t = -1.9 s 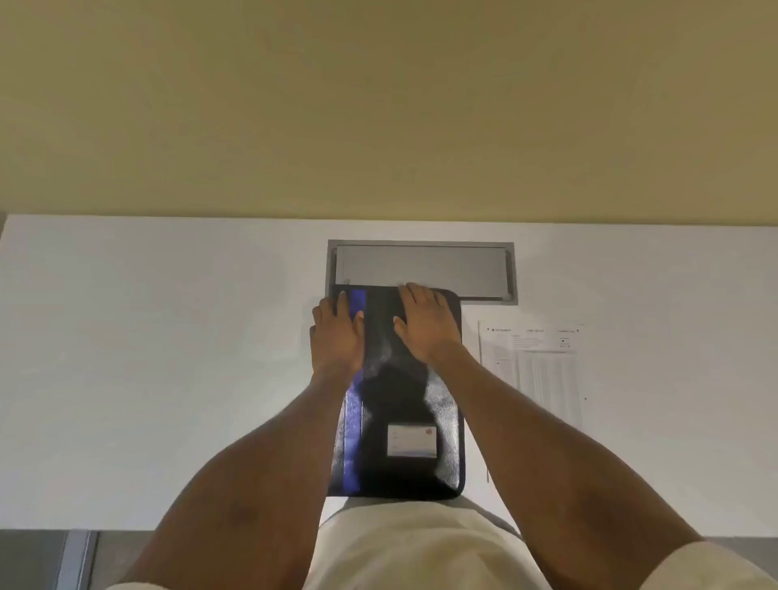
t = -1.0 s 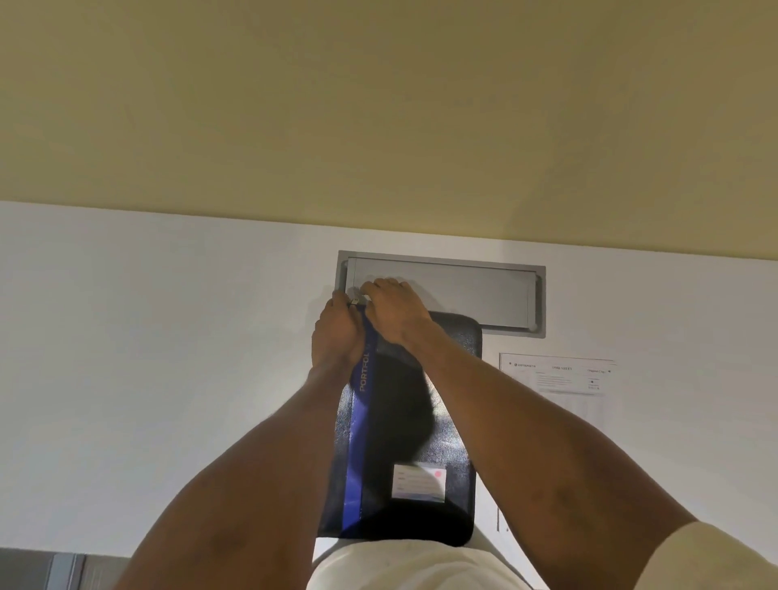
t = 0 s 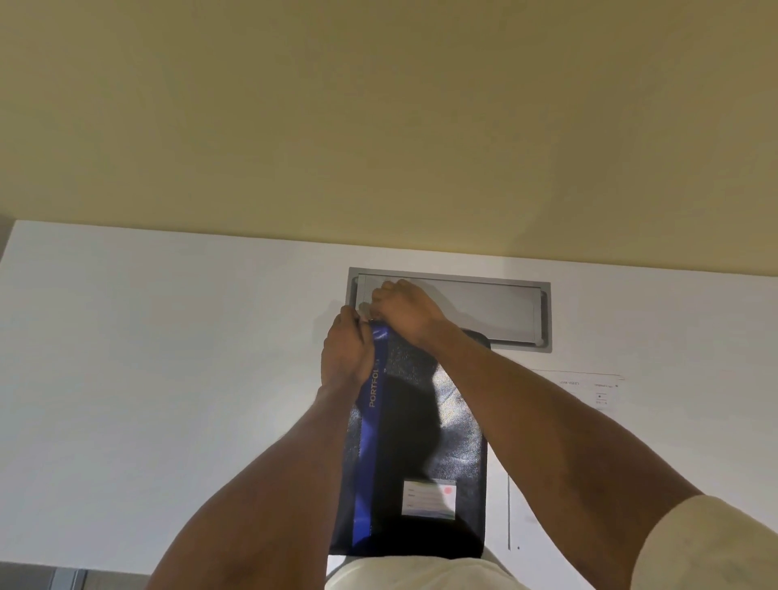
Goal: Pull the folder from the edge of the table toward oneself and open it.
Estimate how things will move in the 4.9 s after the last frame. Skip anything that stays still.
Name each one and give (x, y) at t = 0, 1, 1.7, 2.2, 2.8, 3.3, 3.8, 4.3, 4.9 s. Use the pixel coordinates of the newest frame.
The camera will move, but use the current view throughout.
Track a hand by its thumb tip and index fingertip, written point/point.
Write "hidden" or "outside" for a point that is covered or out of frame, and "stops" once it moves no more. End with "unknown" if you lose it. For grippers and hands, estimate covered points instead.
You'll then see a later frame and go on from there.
left hand: (361, 315)/(360, 322) (369, 322)/(352, 324) (370, 326)/(353, 319) (439, 452)/(435, 401) (431, 561)/(438, 487) (430, 561)/(436, 487) (431, 561)/(433, 483) (429, 571)/(430, 486) (430, 571)/(441, 491)
right hand: (386, 317)/(382, 321) (494, 336)/(486, 338) (498, 413)/(492, 406) (502, 402)/(492, 404) (503, 411)/(494, 403) (505, 480)/(497, 478) (492, 563)/(489, 552) outside/(423, 589) outside/(362, 585)

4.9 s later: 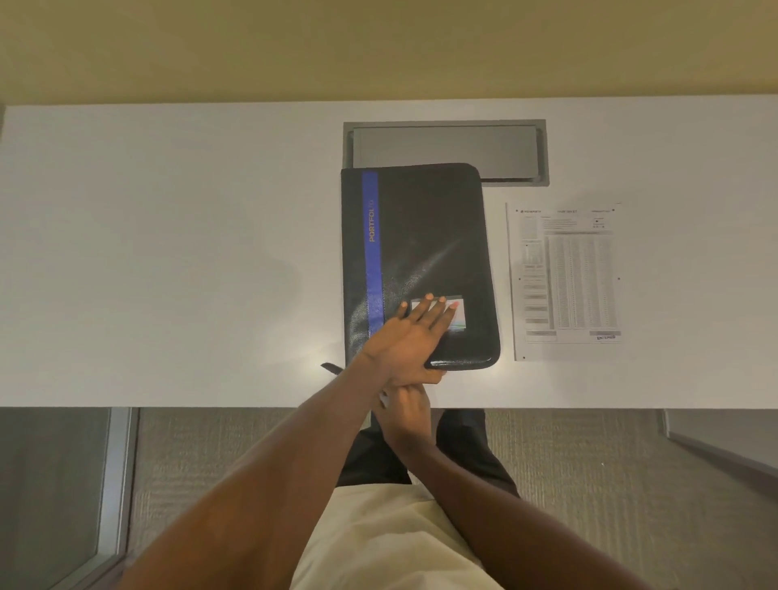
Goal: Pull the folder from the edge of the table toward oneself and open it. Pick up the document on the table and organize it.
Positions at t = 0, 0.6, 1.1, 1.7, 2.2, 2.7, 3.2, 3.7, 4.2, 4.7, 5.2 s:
black zip portfolio folder with blue stripe: (418, 264) (417, 264) (415, 264) (383, 274) (340, 275) stops
left hand: (442, 373)/(448, 306) (441, 371)/(447, 311) (442, 328)/(426, 272) (340, 207)/(326, 139) (220, 219)/(200, 172) (228, 279)/(197, 239) (259, 298)/(223, 263) (256, 294)/(228, 264) (351, 265)/(322, 229) (482, 255)/(461, 215) (532, 275)/(518, 239)
right hand: (375, 398)/(381, 393) (506, 355)/(499, 348) (478, 267)/(476, 263) (337, 267)/(328, 244) (386, 303)/(394, 263) (398, 319)/(394, 273) (397, 319)/(394, 274) (406, 319)/(402, 268) (456, 286)/(464, 236) (563, 263)/(581, 220) (627, 264)/(641, 247)

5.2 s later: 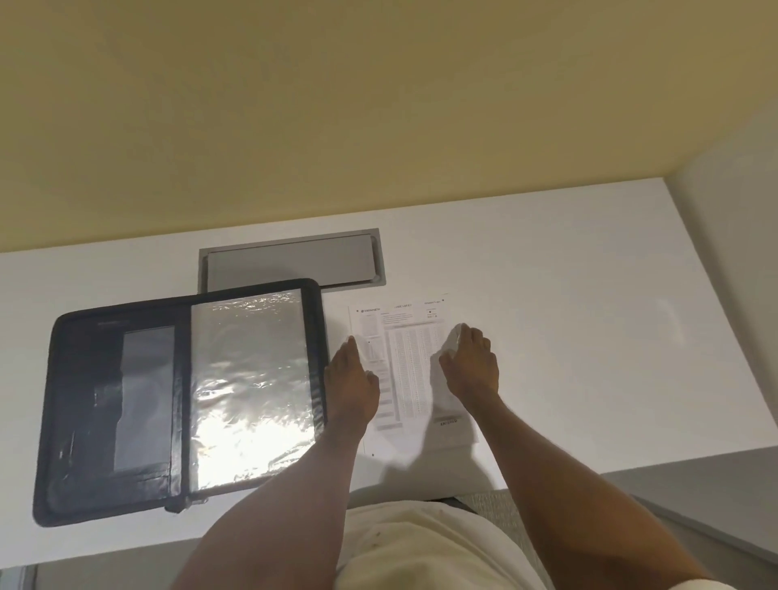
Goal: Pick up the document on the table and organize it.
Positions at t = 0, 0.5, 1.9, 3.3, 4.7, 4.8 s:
stack of white printed sheets: (407, 373) (408, 372) (405, 365) (418, 344) (329, 343) (323, 341)
left hand: (367, 373)/(352, 340) (379, 370)/(348, 355) (356, 359)/(361, 349) (388, 354)/(373, 334) (205, 324)/(192, 302) (197, 321)/(182, 295)
right hand: (449, 353)/(463, 333) (453, 367)/(456, 354) (441, 338)/(454, 322) (445, 349)/(443, 335) (350, 336)/(349, 322) (343, 332)/(341, 320)

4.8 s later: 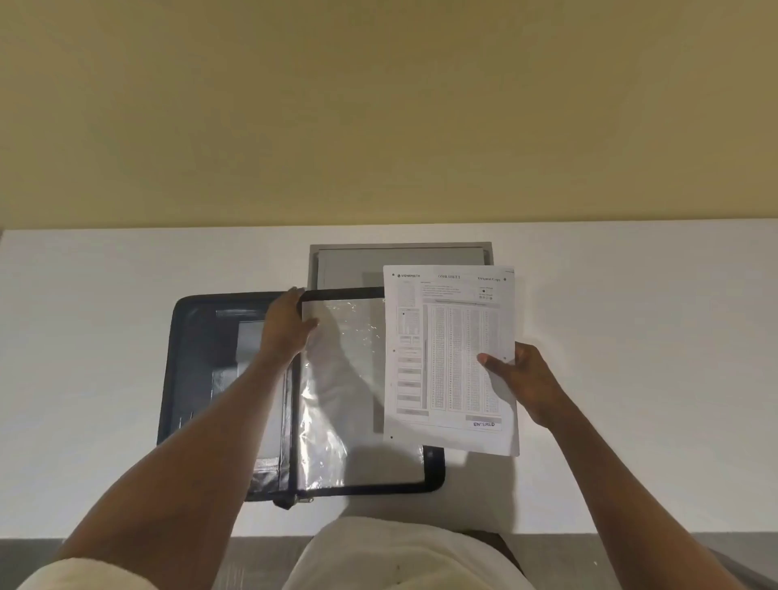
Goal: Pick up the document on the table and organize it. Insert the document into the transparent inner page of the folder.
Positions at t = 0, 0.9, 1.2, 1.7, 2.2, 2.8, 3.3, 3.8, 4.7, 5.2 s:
stack of white printed sheets: (451, 358) (430, 332) (442, 325) (438, 310) (392, 228) (319, 239) (317, 250) (320, 251) (330, 265) (336, 272)
left hand: (316, 320)/(301, 291) (300, 316)/(307, 301) (313, 323)/(317, 318) (320, 323)/(319, 319) (332, 325)/(336, 322) (332, 324)/(336, 319) (355, 331)/(354, 331) (393, 314)/(394, 317) (387, 331)/(391, 334) (392, 328)/(393, 333)
right hand: (480, 354)/(475, 339) (457, 332)/(455, 327) (468, 325)/(466, 318) (462, 314)/(459, 310) (421, 234)/(423, 234) (350, 230)/(350, 227) (344, 242)/(345, 230) (344, 242)/(343, 231) (349, 251)/(356, 243) (354, 259)/(362, 252)

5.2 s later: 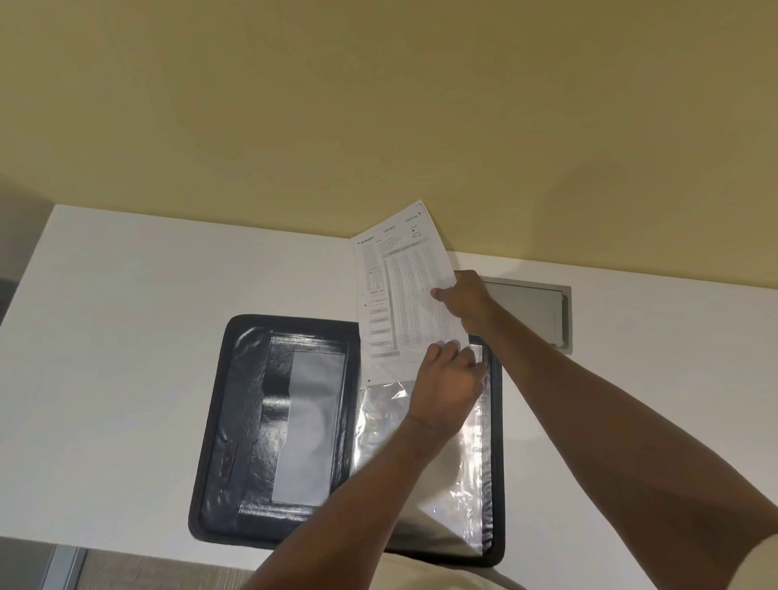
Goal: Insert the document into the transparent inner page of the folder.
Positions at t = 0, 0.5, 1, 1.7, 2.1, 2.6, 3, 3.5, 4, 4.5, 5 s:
stack of white printed sheets: (407, 300) (411, 309) (412, 329) (413, 350) (411, 365) (411, 387) (412, 416) (412, 432) (413, 439) (413, 449) (418, 449)
left hand: (472, 378)/(471, 382) (467, 363)/(470, 364) (479, 355)/(484, 351) (479, 346)/(483, 346) (478, 346)/(477, 353) (476, 347)/(473, 356) (478, 343)/(477, 351) (477, 346)/(473, 357) (476, 344)/(474, 350) (475, 349)/(475, 354) (417, 354)/(419, 347)
right hand: (431, 291)/(437, 282) (434, 306)/(439, 302) (443, 325)/(441, 318) (456, 329)/(455, 323) (465, 317)/(461, 308) (463, 307)/(459, 307) (450, 324)/(455, 335) (433, 304)/(453, 345) (430, 320)/(447, 349) (430, 326)/(450, 346) (470, 350)/(481, 353)

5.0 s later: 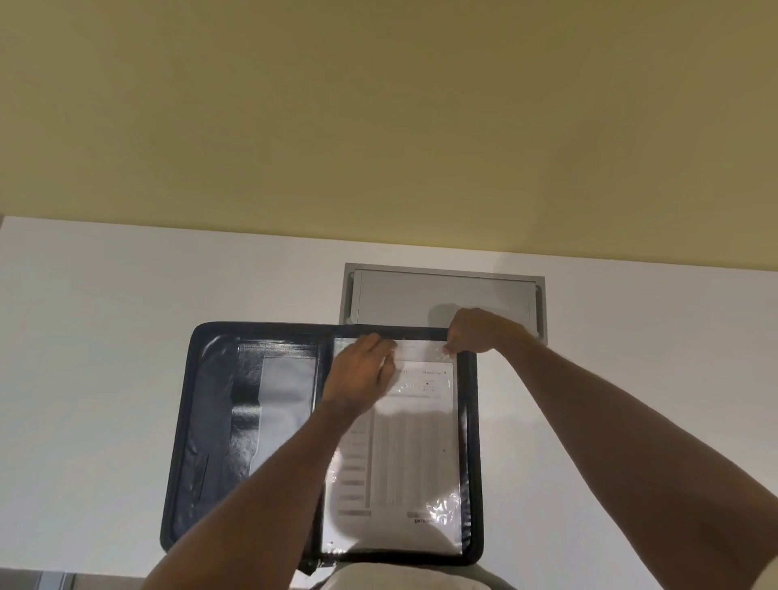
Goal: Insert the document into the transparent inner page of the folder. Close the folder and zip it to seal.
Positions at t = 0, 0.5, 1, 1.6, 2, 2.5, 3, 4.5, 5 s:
black zip portfolio folder with blue stripe: (322, 439) (322, 439) (322, 438) (324, 443) (325, 442) (327, 450) (327, 471) (417, 449) (415, 443)
left hand: (388, 355)/(391, 348) (365, 369)/(368, 349) (360, 396)/(364, 360) (339, 401)/(328, 359) (221, 423)/(190, 407) (186, 421)/(165, 423) (156, 428)/(167, 418) (408, 481)/(396, 422) (408, 476)/(399, 426)
right hand: (443, 347)/(456, 349) (470, 341)/(465, 343) (341, 500)/(354, 447) (441, 520)/(450, 471) (440, 519)/(452, 471) (441, 523)/(454, 473) (430, 519)/(446, 471) (473, 497)/(489, 446) (461, 495)/(486, 445)

